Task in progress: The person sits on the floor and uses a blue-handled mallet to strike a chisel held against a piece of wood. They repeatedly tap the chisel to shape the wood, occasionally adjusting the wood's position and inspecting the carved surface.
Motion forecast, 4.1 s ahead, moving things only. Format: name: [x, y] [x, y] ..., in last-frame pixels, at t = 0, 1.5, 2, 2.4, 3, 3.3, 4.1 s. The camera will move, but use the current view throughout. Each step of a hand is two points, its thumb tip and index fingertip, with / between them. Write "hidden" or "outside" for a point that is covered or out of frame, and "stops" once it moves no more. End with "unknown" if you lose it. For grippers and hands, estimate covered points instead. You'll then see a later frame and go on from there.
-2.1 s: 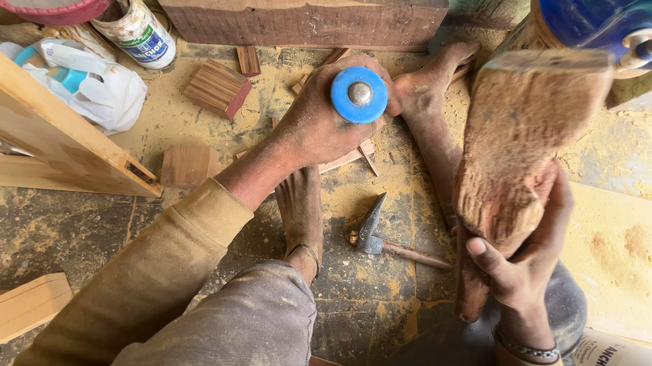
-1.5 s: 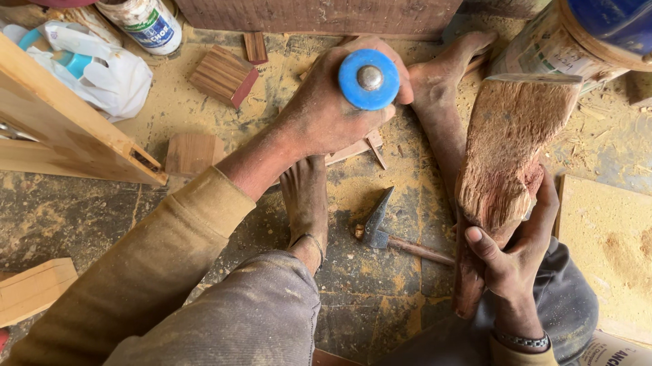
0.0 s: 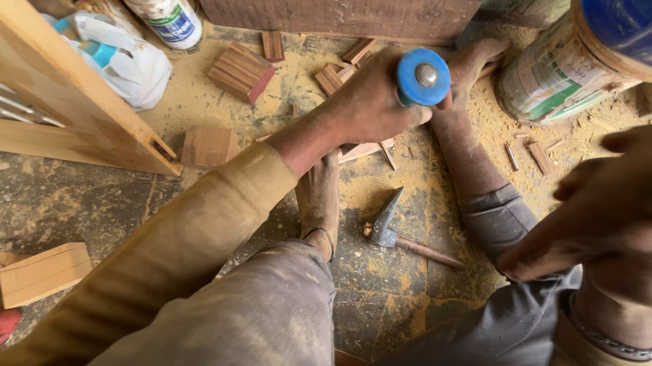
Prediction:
blue-capped chisel: [423, 78] [360, 110] [239, 65] [198, 116] [154, 118] [130, 119] [176, 104]
wooden mallet: hidden [460, 156] [457, 207] [439, 214] [440, 197] stops
left hand: [427, 114]/[435, 109] [405, 112]/[413, 101] [318, 95]/[303, 40] [336, 138]/[301, 144] [334, 133]/[327, 143] [319, 137]/[317, 148] [321, 142]/[330, 156]
right hand: [534, 210]/[578, 176] [460, 225]/[522, 113] [446, 237]/[492, 184] [429, 238]/[468, 194] [316, 143]/[310, 154] [324, 143]/[324, 127] [322, 154]/[318, 148]

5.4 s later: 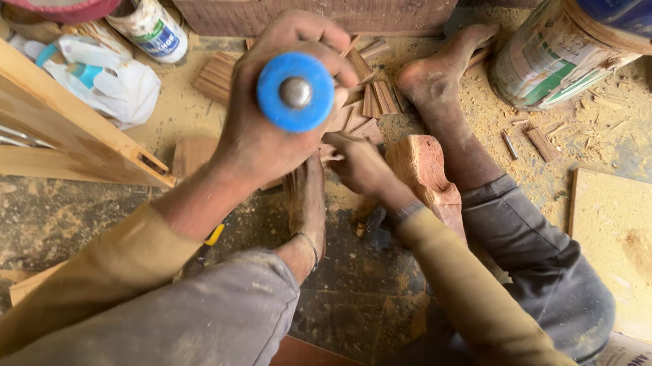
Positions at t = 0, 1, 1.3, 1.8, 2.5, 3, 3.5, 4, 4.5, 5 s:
blue-capped chisel: [295, 93] [270, 119] [286, 99] [311, 57] [334, 63] [313, 132] [321, 102] [332, 64] [283, 65] [221, 66]
wooden mallet: [433, 193] [433, 193] [433, 193] [433, 193] [432, 205] [429, 201] [426, 201] [471, 167] [412, 123] [464, 165]
left hand: [339, 93]/[339, 94] [325, 107]/[319, 109] [336, 98]/[332, 99] [348, 53]/[333, 62] [362, 53]/[347, 75] [355, 58]/[347, 74] unknown
right hand: [326, 164]/[318, 140] [312, 155]/[317, 146] [315, 149]/[315, 130] [432, 175]/[428, 164] [428, 231]/[467, 197] [424, 231]/[462, 194] [421, 232]/[460, 195] [452, 228]/[509, 169] [437, 210]/[478, 71] [453, 234]/[518, 151]

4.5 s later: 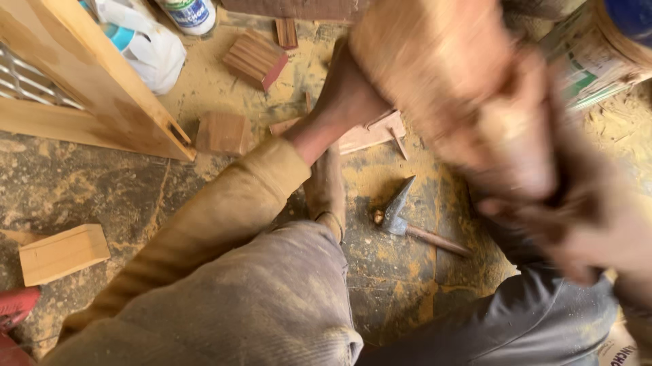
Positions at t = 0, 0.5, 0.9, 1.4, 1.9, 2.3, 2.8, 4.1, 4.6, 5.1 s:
blue-capped chisel: [349, 53] [300, 48] [212, 91] [194, 99] [242, 215] [241, 201] [232, 195] [234, 206] [241, 215] [250, 210]
wooden mallet: [484, 112] [502, 162] [454, 235] [434, 236] stops
small split wood piece: hidden hidden hidden [336, 140] [360, 136] [361, 140] hidden hidden [393, 118] [397, 112]
thin wood stick: [398, 143] [398, 143] [398, 143] [398, 143] [398, 143] [398, 143] [398, 143] [380, 126] [397, 135] [394, 135]
thin wood stick: [372, 113] [372, 113] [372, 113] [372, 113] [372, 113] [372, 113] [372, 113] [372, 113] [372, 113] [384, 96]
left hand: [404, 57]/[391, 46] [354, 43]/[341, 51] [347, 111]/[342, 125] [337, 146]/[344, 161] [315, 136]/[333, 152] [324, 122]/[335, 141] [320, 121]/[327, 132] [318, 150]/[326, 155] [319, 160]/[324, 158] [317, 155]/[326, 160]
right hand: [487, 196]/[546, 70] [485, 224]/[553, 151] [446, 269]/[485, 223] [333, 147]/[326, 130] [360, 126]/[354, 127] [358, 131]/[350, 131] [348, 171]/[342, 164] [387, 129]/[387, 121] [386, 122]/[384, 117] [372, 115]/[378, 118]

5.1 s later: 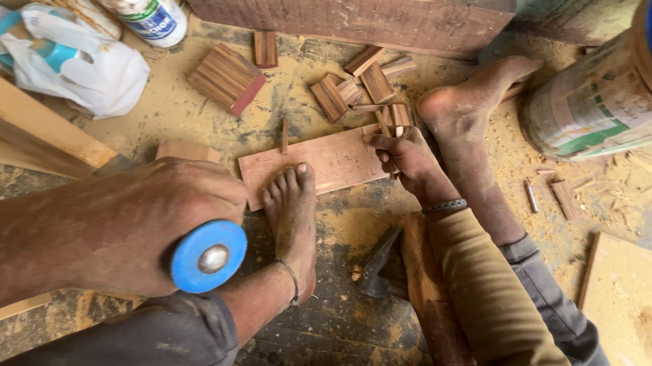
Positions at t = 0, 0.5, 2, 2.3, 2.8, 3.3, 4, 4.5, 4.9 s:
blue-capped chisel: [209, 257] [191, 255] hidden hidden hidden hidden [181, 242] [203, 248] [210, 241]
small split wood piece: [398, 140] [378, 161] hidden hidden hidden hidden hidden hidden hidden
thin wood stick: [392, 171] [408, 177] hidden hidden hidden hidden hidden hidden hidden
thin wood stick: [383, 124] [395, 132] hidden hidden hidden hidden hidden hidden hidden
flat striped wood piece: [513, 90] [513, 90] [513, 90] [513, 90] [520, 90] [559, 94] [382, 141] [292, 50] [292, 50]
left hand: [296, 190]/[309, 192] [295, 190]/[301, 187] [302, 183]/[299, 191] [295, 178]/[282, 170] [291, 189]/[278, 177] [296, 174]/[285, 181] [304, 171]/[295, 178] [310, 189]/[314, 194] [297, 191]/[306, 194]
right hand: [368, 142]/[375, 145] [380, 149]/[384, 151] [449, 142]/[451, 150] [527, 155]/[530, 158] [505, 111]/[515, 96] [564, 111]/[556, 126] [394, 120]/[404, 137] [388, 99]/[399, 85] [388, 119]/[401, 131]

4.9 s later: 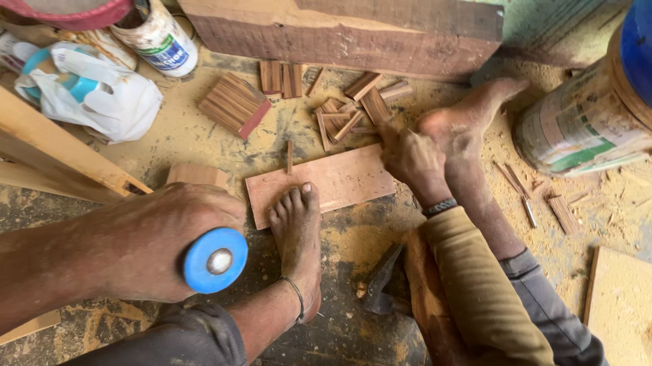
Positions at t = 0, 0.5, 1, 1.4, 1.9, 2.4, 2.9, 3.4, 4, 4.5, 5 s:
blue-capped chisel: [216, 260] [223, 264] [226, 255] [226, 254] [228, 257] [247, 208] [272, 165] [230, 150] [225, 205] [180, 226] [211, 212]
square light wood block: [198, 176] [198, 176] [198, 176] [198, 176] [198, 176] hidden hidden hidden [323, 153] [413, 209] [440, 253]
short striped wood piece: hidden [383, 125] [356, 162] [350, 168] [345, 174] [341, 122] stops
left hand: [299, 211]/[308, 212] [310, 225]/[315, 217] [311, 228]/[311, 217] [315, 227]/[310, 214] [317, 219]/[316, 210] [313, 223]/[320, 213] [270, 190]/[253, 171] [272, 179]/[232, 175] [273, 209]/[236, 206] outside/[238, 339] [258, 328]/[221, 307]
right hand: [385, 138]/[398, 149] [391, 131]/[390, 127] [357, 172]/[360, 162] [358, 177]/[359, 166] [357, 180]/[357, 170] [348, 153]/[354, 124] [231, 215]/[215, 186] [231, 196]/[223, 166] [329, 174]/[317, 146] [451, 200]/[414, 187] [463, 225]/[436, 209]

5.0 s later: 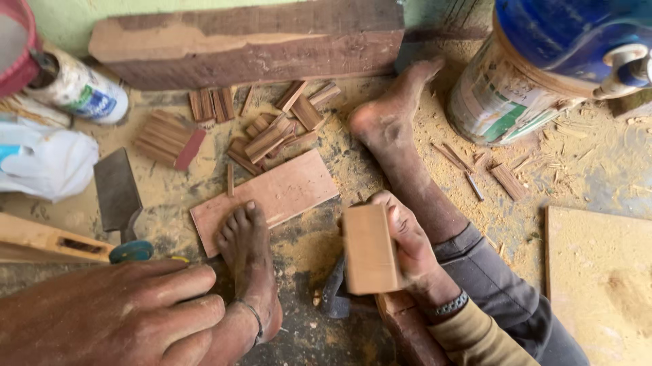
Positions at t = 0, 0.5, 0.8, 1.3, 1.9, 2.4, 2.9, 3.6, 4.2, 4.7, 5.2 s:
blue-capped chisel: [130, 252] [128, 238] [120, 240] [117, 243] [116, 240] [120, 240] [116, 235] [108, 238] [181, 333] [198, 324] [215, 298]
square light wood block: [371, 249] [325, 243] [326, 240] [361, 226] [353, 224] [358, 228] [356, 228] [314, 219] [269, 199] [243, 208] [243, 229]
left hand: [194, 358]/[154, 344] [265, 227]/[261, 228] [265, 228]/[264, 221] [252, 216]/[269, 219] [257, 210]/[269, 218] [263, 212]/[265, 217] [267, 207]/[268, 220] [250, 204]/[251, 206] [243, 217]/[253, 220] [227, 242]/[221, 252] [215, 304]/[201, 288]
right hand: [391, 217]/[370, 206] [359, 225]/[336, 203] [364, 217]/[338, 199] [385, 205]/[333, 208] [418, 200]/[332, 217] [410, 201]/[336, 220] [417, 201]/[338, 218] [348, 232]/[342, 194] [313, 202]/[295, 172] [292, 211]/[274, 178] [331, 200]/[324, 162]

